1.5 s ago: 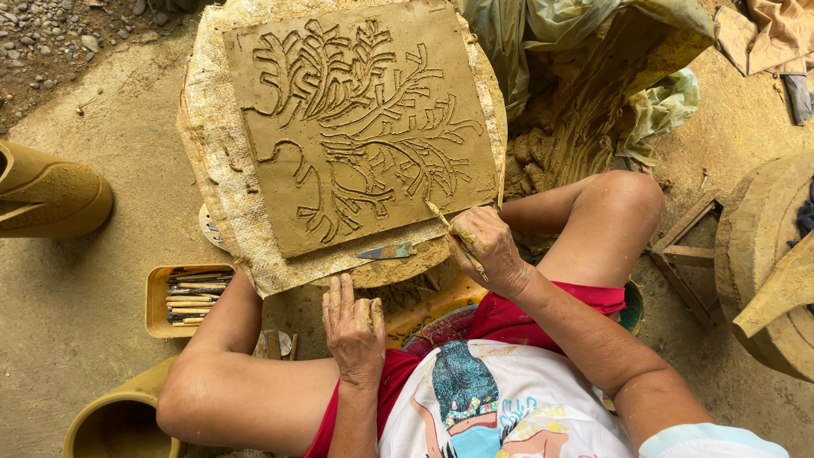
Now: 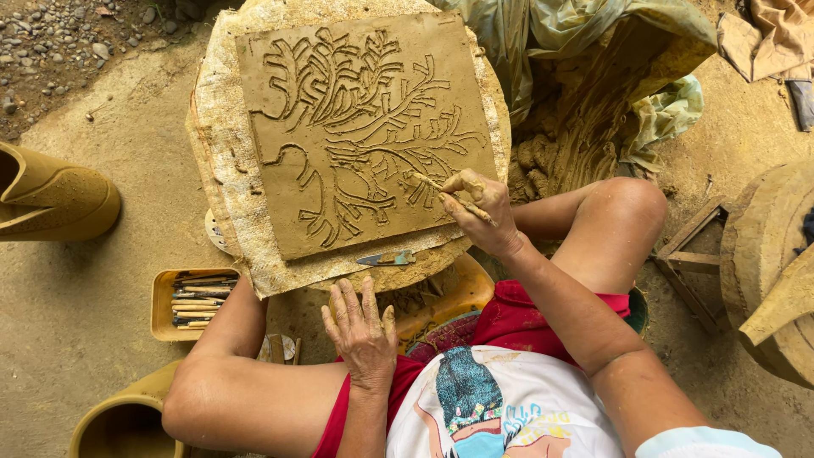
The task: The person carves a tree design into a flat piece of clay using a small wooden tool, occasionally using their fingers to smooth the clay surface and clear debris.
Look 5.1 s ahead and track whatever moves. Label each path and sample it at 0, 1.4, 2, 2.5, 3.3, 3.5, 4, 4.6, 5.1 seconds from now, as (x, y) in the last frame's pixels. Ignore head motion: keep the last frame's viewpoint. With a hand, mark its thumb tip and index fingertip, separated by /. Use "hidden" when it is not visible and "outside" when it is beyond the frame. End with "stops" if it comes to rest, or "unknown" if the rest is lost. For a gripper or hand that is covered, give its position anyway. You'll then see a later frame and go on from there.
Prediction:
small wooden carving tool: (452, 196) (441, 296) (438, 209) (441, 212) (472, 192) (439, 293) (451, 207) (458, 204) (481, 217)
left hand: (389, 309)/(365, 280) (400, 310)/(397, 306) (383, 308)/(372, 288) (385, 310)/(372, 288) (387, 308)/(376, 290) (404, 315)/(388, 294) (389, 311)/(369, 286) stops
right hand: (448, 194)/(449, 191) (442, 304)/(448, 294) (434, 206)/(438, 205) (439, 213)/(442, 210) (461, 192)/(465, 190) (443, 296)/(451, 290) (448, 207)/(448, 199) (454, 208)/(456, 199) (462, 214)/(468, 215)

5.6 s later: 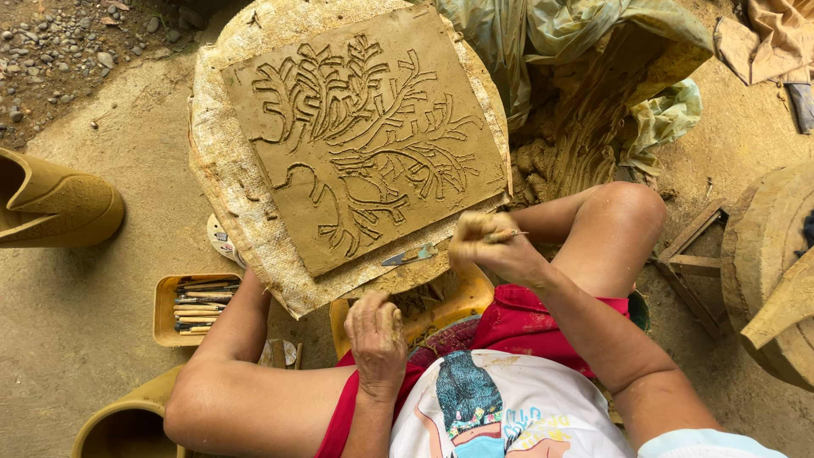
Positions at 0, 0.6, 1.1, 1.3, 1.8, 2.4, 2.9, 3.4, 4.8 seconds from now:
small wooden carving tool: (483, 239) (436, 213) (441, 213) (454, 209) (463, 282) (446, 187) (430, 185) (440, 200) (453, 181)
left hand: (397, 309)/(390, 299) (399, 312)/(385, 287) (399, 312)/(385, 287) (397, 313)/(384, 287) (415, 313)/(393, 292) (407, 314)/(389, 287) (404, 316)/(388, 288) (405, 316)/(389, 286) (412, 315)/(392, 288)
right hand: (450, 251)/(459, 255) (429, 212)/(434, 207) (439, 213)/(439, 213) (451, 212)/(451, 205) (448, 287)/(457, 283) (439, 185)/(440, 183) (425, 183)/(427, 181) (435, 198)/(437, 196) (442, 183)/(443, 182)

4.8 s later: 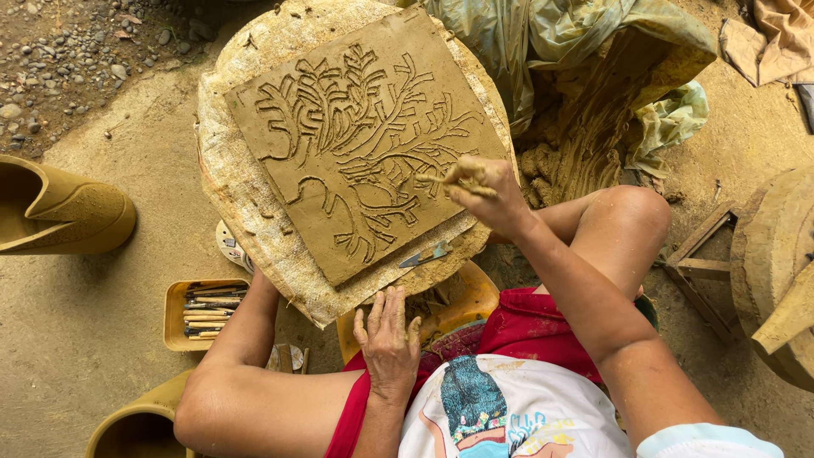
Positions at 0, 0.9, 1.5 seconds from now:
small wooden carving tool: (457, 184) (428, 180) (423, 194)
left hand: (416, 317)/(397, 291) (421, 329)/(402, 294) (420, 328)/(413, 295)
right hand: (446, 186)/(447, 186) (422, 177)/(423, 176) (418, 189)/(422, 193)

